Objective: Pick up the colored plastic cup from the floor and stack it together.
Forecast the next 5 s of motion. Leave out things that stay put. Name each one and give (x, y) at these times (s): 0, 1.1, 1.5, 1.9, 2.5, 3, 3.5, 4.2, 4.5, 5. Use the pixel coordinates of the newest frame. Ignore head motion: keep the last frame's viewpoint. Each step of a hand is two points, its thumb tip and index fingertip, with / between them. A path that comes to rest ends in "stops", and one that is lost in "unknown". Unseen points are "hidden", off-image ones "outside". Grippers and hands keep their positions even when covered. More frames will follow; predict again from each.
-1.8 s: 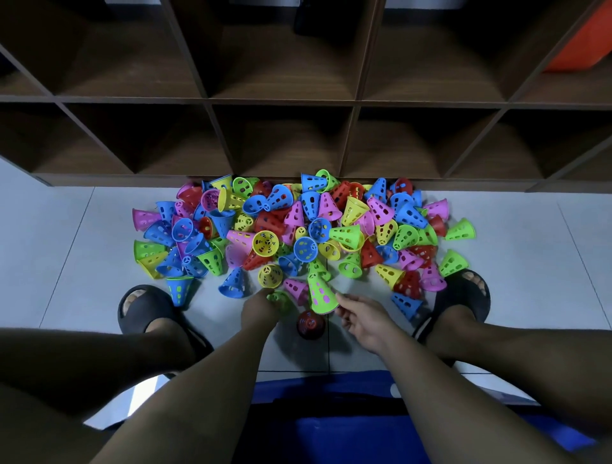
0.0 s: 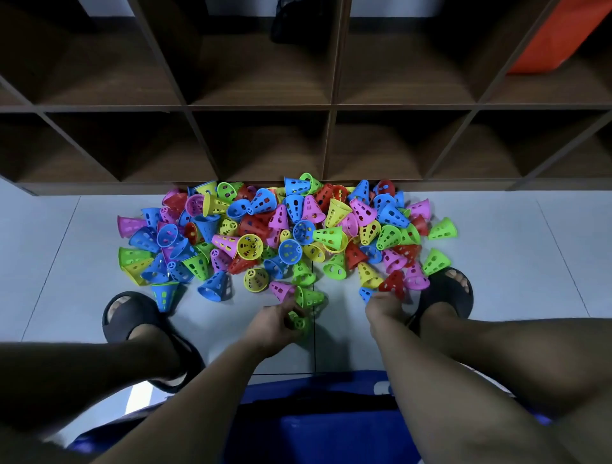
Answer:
blue perforated cup: (367, 295) (292, 284) (316, 272) (320, 277) (312, 268) (301, 302) (298, 321) hidden hidden hidden
pink perforated cup: (281, 291) (281, 291) (289, 282) (283, 285) (272, 283) (271, 274) (295, 302) (292, 309) stops
green perforated cup: (310, 298) (310, 298) (310, 298) (310, 298) (310, 298) (310, 298) (310, 298) (310, 298) (299, 289) (314, 288)
left hand: (301, 332)/(303, 316) (278, 299)/(284, 283) (293, 287)/(298, 281) (290, 285)/(288, 278) (265, 286)/(266, 287) (250, 265)/(254, 276) (280, 288)/(281, 299) (246, 297)/(245, 299) (226, 293)/(216, 283) (215, 290)/(220, 289)
right hand: (376, 303)/(372, 298) (318, 304)/(316, 304) (324, 282)/(324, 279) (332, 285)/(327, 277) (328, 283)/(330, 277) (325, 310)/(312, 300) (321, 312)/(314, 308) (318, 291)/(304, 283) (310, 292)/(294, 281) (318, 283)/(317, 282)

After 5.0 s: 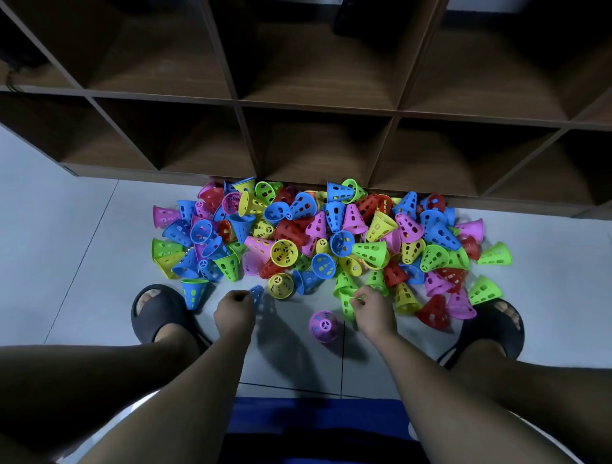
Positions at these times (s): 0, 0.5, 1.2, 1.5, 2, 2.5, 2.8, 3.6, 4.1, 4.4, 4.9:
blue perforated cup: (255, 296) (301, 293) hidden hidden hidden hidden hidden hidden hidden hidden hidden
green perforated cup: (348, 304) (350, 281) (327, 321) (325, 328) (325, 328) (325, 328) (325, 328) (325, 328) hidden hidden hidden
blue perforated cup with green inside: (194, 293) (194, 293) (194, 293) (194, 293) (203, 281) (214, 296) (223, 306) (311, 273) (325, 328) stops
green perforated cup: (344, 284) (344, 284) (344, 284) (344, 284) (344, 284) (338, 281) (342, 286) (327, 312) hidden hidden hidden
blue perforated cup: (306, 281) (306, 281) (306, 281) (306, 281) (306, 281) (306, 281) (306, 281) (306, 281) (306, 281) (306, 281) (326, 287)
left hand: (246, 296)/(250, 295) (280, 290)/(292, 287) (306, 316)/(309, 316) (275, 307)/(277, 304) (211, 285)/(206, 277) (212, 299)/(209, 293) (222, 288)/(222, 285) (292, 277)/(300, 276) (311, 310)/(310, 314) (306, 308)/(308, 311) (315, 298)/(314, 283)
right hand: (354, 302)/(354, 301) (369, 282)/(363, 286) (344, 313)/(341, 319) (344, 306)/(341, 304) (340, 290)/(341, 280) (346, 296)/(346, 281) (354, 290)/(355, 284) (347, 323)/(338, 312) (347, 325)/(341, 318) (360, 305)/(354, 294) (369, 295)/(373, 280)

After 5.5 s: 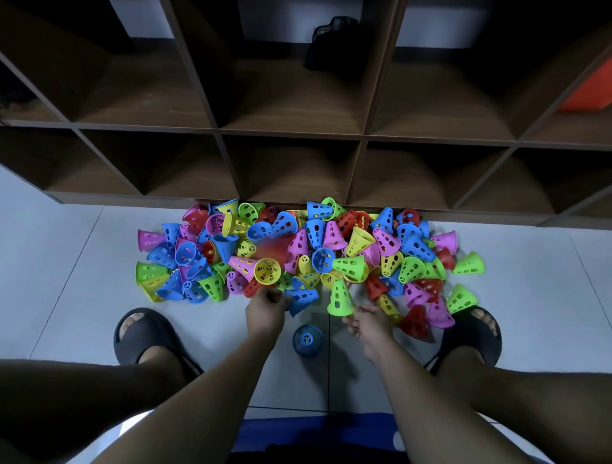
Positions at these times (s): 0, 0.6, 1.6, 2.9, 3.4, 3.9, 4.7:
green perforated cup: (340, 298) (336, 301) (320, 315) (309, 344) (309, 344) (309, 344) hidden
blue perforated cup: (301, 299) (308, 310) (309, 342) hidden hidden hidden hidden
yellow perforated cup: (264, 303) (264, 303) (264, 303) (268, 303) (271, 312) (288, 287) (311, 347)
green perforated cup: (350, 268) (350, 268) (350, 268) (350, 268) (335, 280) (308, 324) hidden
left hand: (289, 298)/(283, 296) (295, 298)/(299, 301) (294, 319)/(295, 315) (266, 310)/(263, 293) (257, 311)/(258, 298) (277, 278)/(272, 277) (315, 341)/(314, 322)
right hand: (354, 312)/(354, 306) (337, 316)/(332, 303) (341, 317)/(325, 299) (363, 283)/(352, 275) (352, 291)/(352, 282) (331, 326)/(322, 316) (353, 315)/(350, 306)

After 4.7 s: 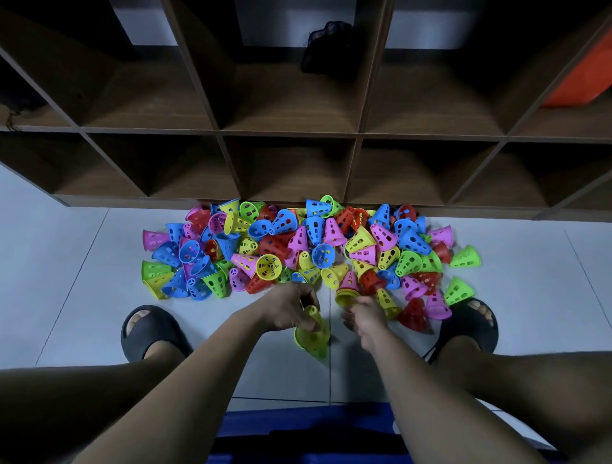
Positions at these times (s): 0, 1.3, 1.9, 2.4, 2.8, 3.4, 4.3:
yellow perforated cup: (312, 337) (300, 306) (309, 321) (309, 333) (309, 333) (309, 333) hidden
pink perforated cup: (278, 307) (278, 307) (278, 307) (278, 307) (284, 309) (275, 313) (306, 335)
yellow perforated cup: hidden hidden hidden hidden (351, 297) (326, 292) hidden
left hand: (315, 329)/(314, 312) (307, 303)/(297, 287) (319, 317)/(314, 299) (319, 306)/(309, 308) (287, 314)/(285, 300) (271, 304)/(278, 299) (308, 327)/(316, 321)
right hand: (352, 308)/(349, 298) (324, 326)/(324, 326) (348, 315)/(343, 307) (346, 302)/(349, 283) (355, 305)/(356, 298) (341, 306)/(340, 299) (332, 328)/(327, 322)

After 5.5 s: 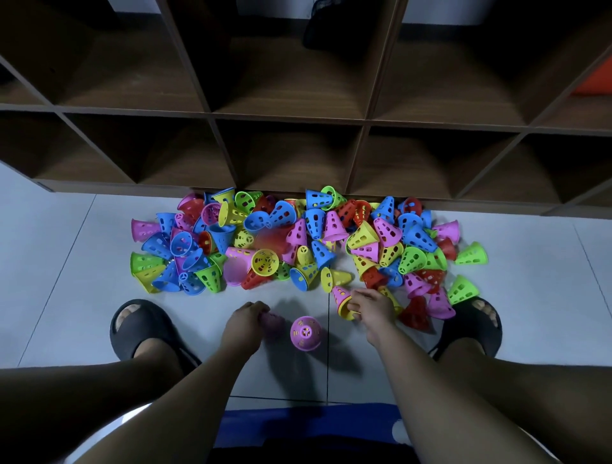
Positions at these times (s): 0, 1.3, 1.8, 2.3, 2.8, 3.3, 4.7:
pink perforated cup: (272, 324) (302, 332) (309, 334) (306, 332) (306, 332) (306, 332) hidden
green perforated cup: hidden (275, 332) (275, 332) (275, 332) (276, 322) (269, 301) (308, 334)
yellow perforated cup: (335, 278) (335, 278) (351, 308) (338, 293) (341, 292) (331, 297) hidden
left hand: (255, 326)/(268, 312) (291, 318)/(299, 311) (313, 328)/(308, 318) (288, 311)/(290, 306) (275, 330)/(275, 313) (264, 298)/(262, 287) (307, 310)/(300, 313)
right hand: (351, 293)/(352, 292) (325, 326)/(318, 320) (364, 318)/(359, 305) (342, 310)/(346, 291) (346, 309)/(344, 289) (348, 295)/(348, 291) (379, 319)/(374, 306)

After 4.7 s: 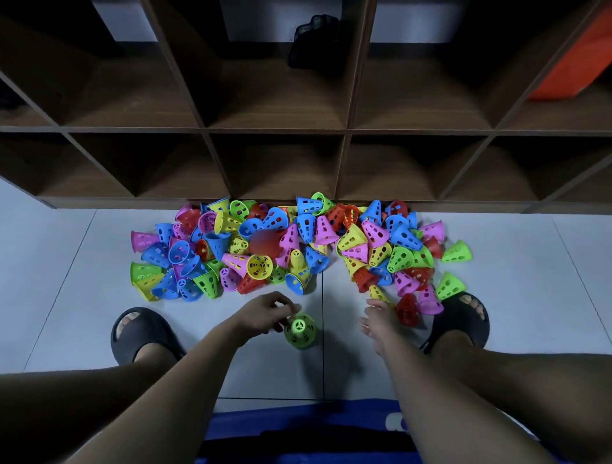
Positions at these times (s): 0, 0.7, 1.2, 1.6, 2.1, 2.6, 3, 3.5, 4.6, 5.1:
pink perforated cup: hidden (267, 322) (267, 298) (282, 288) (304, 335) (299, 329) (299, 329) (299, 329) hidden hidden
yellow perforated cup: (380, 296) (334, 296) (295, 317) (296, 332) hidden hidden hidden hidden hidden hidden
red perforated cup: (364, 279) (364, 279) (364, 279) (364, 279) (364, 279) (364, 279) (351, 285) (305, 286) (293, 328) (293, 328)
yellow perforated cup: (259, 267) (259, 267) (259, 267) (259, 267) (259, 267) (259, 267) (259, 262) (257, 267) (308, 306) (312, 329)
left hand: (299, 307)/(293, 310) (267, 339)/(268, 314) (262, 295)/(264, 287) (280, 274)/(277, 272) (311, 333)/(312, 324) (275, 272)/(277, 274) (274, 263)/(272, 256) (280, 273)/(282, 267) (298, 293)/(300, 293) (308, 311)/(307, 313)
right hand: (370, 315)/(365, 303) (346, 298)/(346, 294) (310, 317)/(305, 310) (313, 330)/(309, 322) (355, 304)/(350, 295) (360, 286)/(358, 273) (357, 291)/(356, 286) (323, 290)/(317, 284) (344, 286)/(344, 278) (341, 282)/(344, 265)

